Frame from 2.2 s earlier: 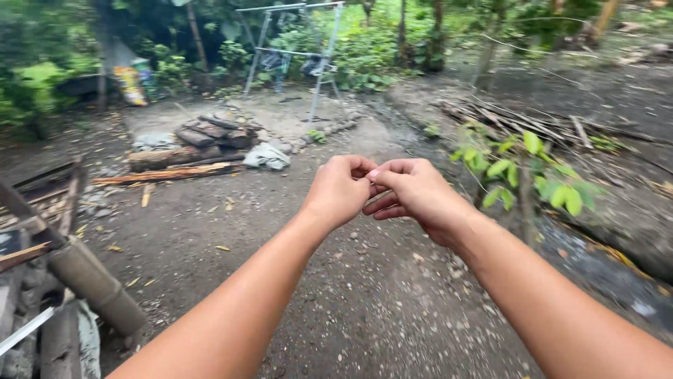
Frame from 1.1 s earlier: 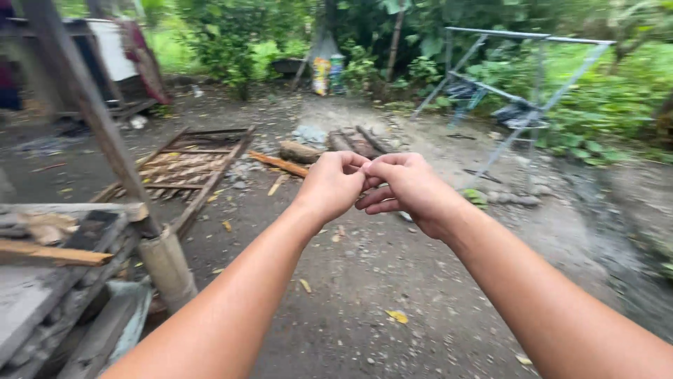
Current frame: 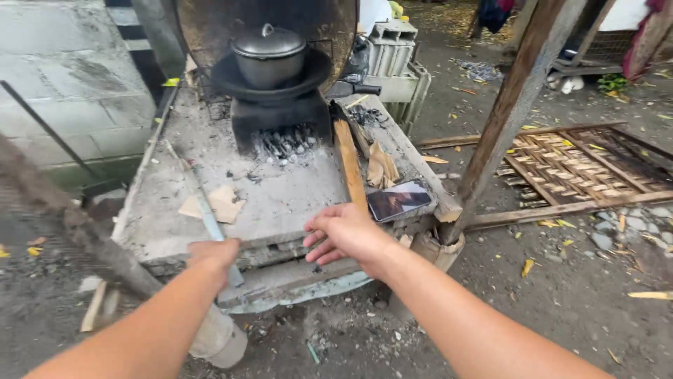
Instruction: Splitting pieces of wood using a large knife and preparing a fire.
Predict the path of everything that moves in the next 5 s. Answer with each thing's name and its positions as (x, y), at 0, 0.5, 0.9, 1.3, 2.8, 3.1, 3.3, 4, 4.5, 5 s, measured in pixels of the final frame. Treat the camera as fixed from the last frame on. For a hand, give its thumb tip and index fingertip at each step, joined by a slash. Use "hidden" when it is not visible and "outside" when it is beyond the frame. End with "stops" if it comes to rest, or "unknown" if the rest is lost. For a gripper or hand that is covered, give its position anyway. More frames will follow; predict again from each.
long silver metal tongs: (204, 208) (211, 207) (301, 195) (374, 211) (346, 190) (339, 196) (335, 194) (321, 198) (345, 191) (417, 185)
left hand: (240, 236)/(233, 235) (234, 237)/(241, 244) (344, 239)/(354, 246) (410, 252)/(431, 282) (324, 183)/(323, 190) (325, 182)/(326, 189) (325, 185)/(326, 192) (312, 192)/(313, 197) (330, 187)/(330, 192) (387, 203)/(388, 208)
right hand: (313, 220)/(308, 230) (309, 208)/(304, 216) (321, 196)/(308, 215) (373, 221)/(371, 227) (339, 194)/(333, 196) (336, 200)/(337, 194) (333, 198)/(332, 191) (322, 204)/(321, 196) (344, 194)/(341, 193) (415, 192)/(409, 197)

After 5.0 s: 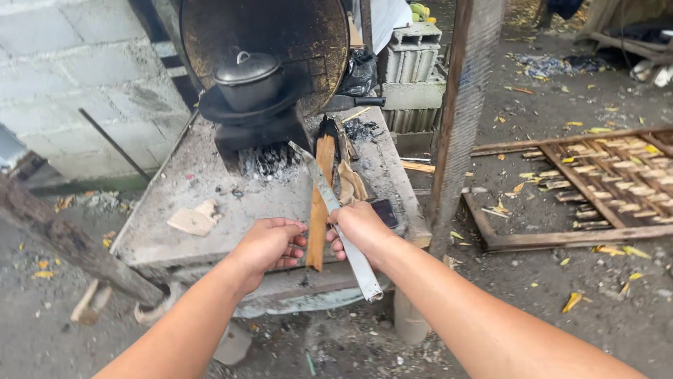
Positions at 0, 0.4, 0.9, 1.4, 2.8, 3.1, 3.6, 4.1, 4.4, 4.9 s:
long silver metal tongs: (333, 211) (328, 231) (312, 225) (246, 272) outside (243, 363) (363, 334) (252, 342) (167, 311) (149, 261)
left hand: (300, 228)/(306, 233) (284, 261)/(291, 264) (330, 224)/(320, 207) (184, 312)/(193, 297) outside outside (329, 347)/(339, 332) (185, 333)/(197, 320) (73, 309)/(90, 302) (63, 285)/(78, 286)
right hand: (331, 217)/(328, 222) (328, 238)/(322, 244) (304, 218)/(293, 223) (234, 271)/(233, 282) (150, 343)/(138, 350) (229, 339)/(227, 351) outside/(375, 354) (279, 378)/(279, 376) (176, 335)/(186, 337) (143, 267)/(150, 271)

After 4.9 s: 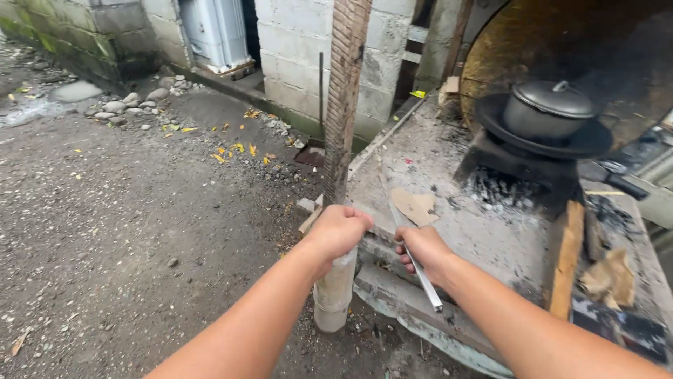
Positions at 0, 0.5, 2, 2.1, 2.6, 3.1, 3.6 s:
long silver metal tongs: (403, 234) (392, 171) stops
left hand: (371, 222)/(371, 227) (385, 175)/(384, 179) (463, 170)/(465, 173) (461, 164)/(466, 167) (477, 130)/(484, 115) (466, 121)/(456, 116) (485, 124)/(475, 116)
right hand: (396, 235)/(397, 242) (404, 180)/(414, 172) (455, 213)/(474, 194) (451, 199)/(469, 185) (487, 118)/(447, 125) (527, 118)/(540, 118) (539, 111)/(560, 100)

